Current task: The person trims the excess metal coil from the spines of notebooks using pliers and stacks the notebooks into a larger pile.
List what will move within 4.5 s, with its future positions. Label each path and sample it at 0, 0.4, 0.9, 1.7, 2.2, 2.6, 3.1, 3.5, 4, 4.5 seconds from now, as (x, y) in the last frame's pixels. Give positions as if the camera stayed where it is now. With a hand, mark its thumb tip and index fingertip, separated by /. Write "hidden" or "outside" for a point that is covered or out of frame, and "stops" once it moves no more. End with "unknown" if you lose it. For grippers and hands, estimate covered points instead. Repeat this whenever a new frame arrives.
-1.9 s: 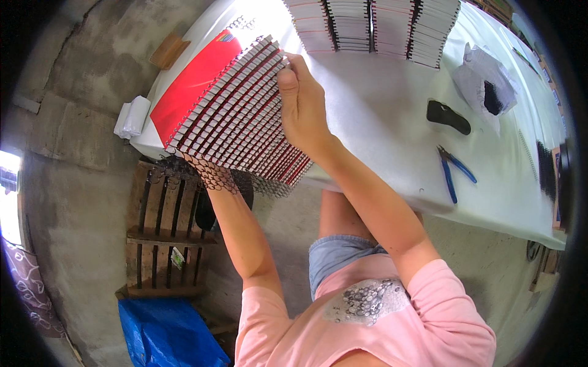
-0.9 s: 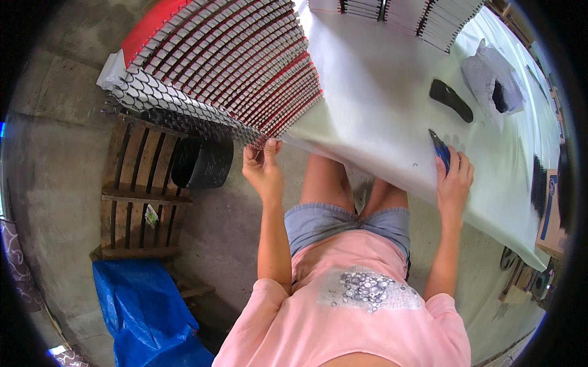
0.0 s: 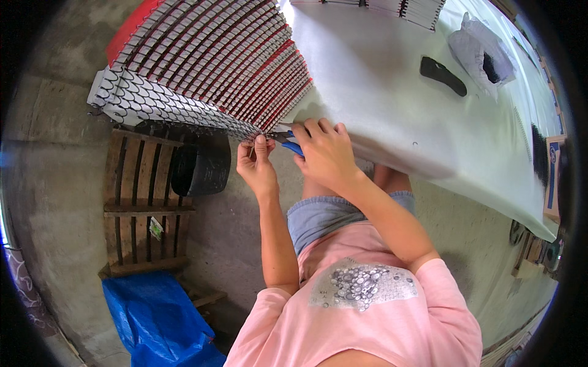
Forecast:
blue-handled pliers: (288, 140) (300, 135) (288, 136) (286, 136) (290, 131) (284, 133) (296, 133) (285, 129) (282, 133) (285, 128)
bunch of black coil offcuts: (258, 140) (257, 141) (257, 139) (248, 139) (252, 139) (251, 140) (260, 151) (239, 136) stops
left hand: (259, 137)/(261, 138) (259, 142)/(260, 138) (258, 141)/(260, 137) (251, 139)/(252, 140) (252, 139)/(255, 139) (250, 140)/(252, 142) (249, 150)/(257, 140) (235, 138)/(241, 133) (240, 131)/(245, 132) (243, 135)/(245, 136)
right hand: (300, 154)/(300, 133) (312, 144)/(310, 123) (304, 149)/(295, 126) (300, 149)/(291, 124) (299, 142)/(294, 116) (293, 143)/(289, 121) (301, 145)/(296, 120) (293, 143)/(286, 113) (290, 144)/(286, 122) (292, 141)/(288, 115)

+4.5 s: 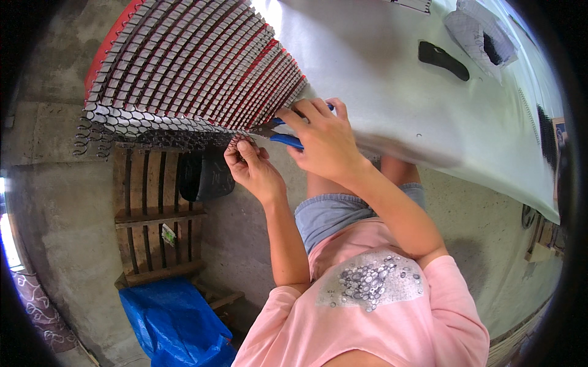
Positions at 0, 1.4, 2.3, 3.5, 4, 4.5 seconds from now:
blue-handled pliers: (278, 133) (275, 136) (270, 133) (269, 131) (260, 133) (263, 126)
bunch of black coil offcuts: (240, 144) (240, 146) (229, 144) (237, 158) (229, 154) (222, 148)
left hand: (239, 142)/(242, 142) (232, 148)/(237, 140) (222, 147)/(227, 142) (216, 156)/(226, 137) (216, 147)/(220, 138) (218, 146)/(216, 135)
right hand: (290, 143)/(283, 117) (285, 149)/(280, 129) (281, 145)/(270, 116) (279, 142)/(268, 110) (277, 140)/(271, 122) (280, 137)/(267, 107)

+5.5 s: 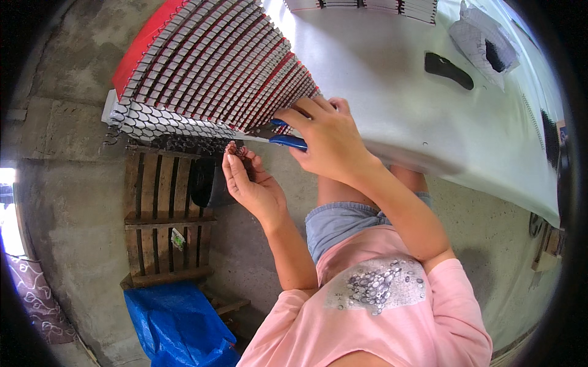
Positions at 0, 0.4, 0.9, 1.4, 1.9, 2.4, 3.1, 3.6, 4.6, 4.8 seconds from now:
blue-handled pliers: (280, 134) (270, 133) (270, 135) (269, 136) (268, 130) (275, 122) (270, 129) (257, 127) (325, 115) (444, 123)
bunch of black coil offcuts: (242, 159) (235, 159) (220, 160) (218, 159) (220, 161) (219, 161) (217, 152) (214, 153) (240, 181) (367, 161)
left hand: (228, 161)/(229, 146) (213, 159)/(223, 141) (221, 147)/(216, 144) (221, 145)/(215, 143) (224, 147)/(221, 143) (226, 148)/(213, 138) (213, 153)/(209, 142) (207, 153)/(201, 139) (223, 180)/(227, 162) (356, 149)/(367, 142)
right hand: (296, 142)/(280, 116) (289, 145)/(272, 113) (287, 145)/(274, 117) (287, 148)/(274, 124) (286, 141)/(269, 110) (288, 137)/(272, 101) (286, 141)/(267, 110) (272, 143)/(259, 109) (327, 131)/(319, 100) (437, 134)/(445, 111)

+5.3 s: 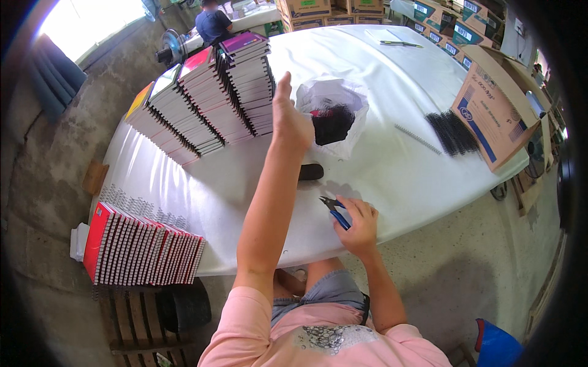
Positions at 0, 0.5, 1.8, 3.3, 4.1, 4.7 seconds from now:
blue-handled pliers: (335, 210) (294, 219) (165, 275) (156, 273) (157, 274) (150, 277)
bunch of black coil offcuts: hidden hidden (136, 287) (150, 293) (132, 289) (132, 292)
left hand: (289, 77)/(296, 82) (186, 288)/(179, 283) (136, 287)/(137, 282) (141, 296)/(141, 286) (129, 284)/(128, 278) (130, 288)/(127, 282)
right hand: (338, 221)/(340, 199) (296, 232)/(287, 206) (175, 278)/(156, 263) (168, 275)/(148, 260) (170, 276)/(155, 266) (161, 280)/(141, 263)

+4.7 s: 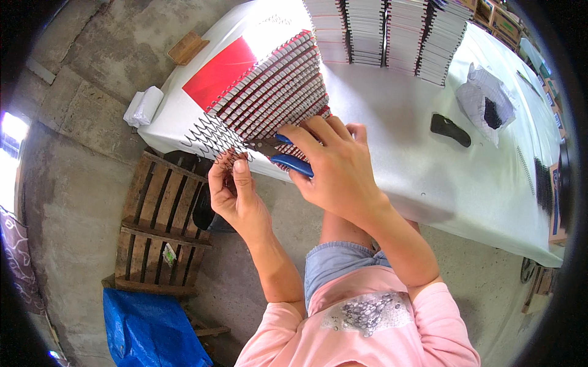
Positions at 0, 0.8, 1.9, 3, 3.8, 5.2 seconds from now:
blue-handled pliers: (283, 154) (288, 145) (290, 142) (277, 149) (279, 140) (275, 139)
bunch of black coil offcuts: (231, 167) (235, 170) (225, 158) (234, 170) (219, 171) (217, 158)
left hand: (234, 160)/(228, 150) (218, 169)/(220, 147) (229, 154)/(220, 139) (230, 164)/(225, 150) (191, 160)/(204, 138) (206, 151)/(206, 138)
right hand: (294, 165)/(286, 129) (300, 159)/(288, 120) (298, 156)/(289, 122) (302, 155)/(285, 134) (293, 155)/(281, 114) (286, 154)/(278, 115)

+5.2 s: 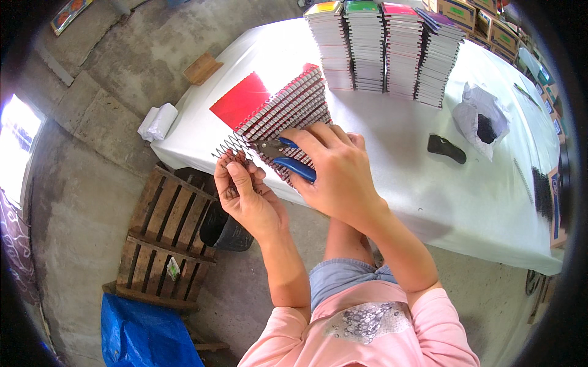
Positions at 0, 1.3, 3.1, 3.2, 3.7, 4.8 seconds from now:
blue-handled pliers: (288, 157) (285, 153) (368, 165) (368, 160) (334, 119) (281, 133)
bunch of black coil offcuts: (237, 171) (231, 166) (293, 207) (346, 203) (447, 114) hidden
red spiral notebook: (253, 96) (253, 96) (290, 109) (287, 106) (250, 95) (250, 95)
left hand: (228, 164)/(228, 153) (229, 155)/(235, 147) (274, 202)/(284, 179) (336, 179)/(348, 169) (455, 100)/(460, 103) (219, 166)/(204, 132)
right hand: (296, 170)/(290, 136) (297, 167)/(289, 132) (350, 180)/(349, 140) (354, 178)/(350, 142) (349, 141)/(339, 106) (286, 153)/(279, 113)

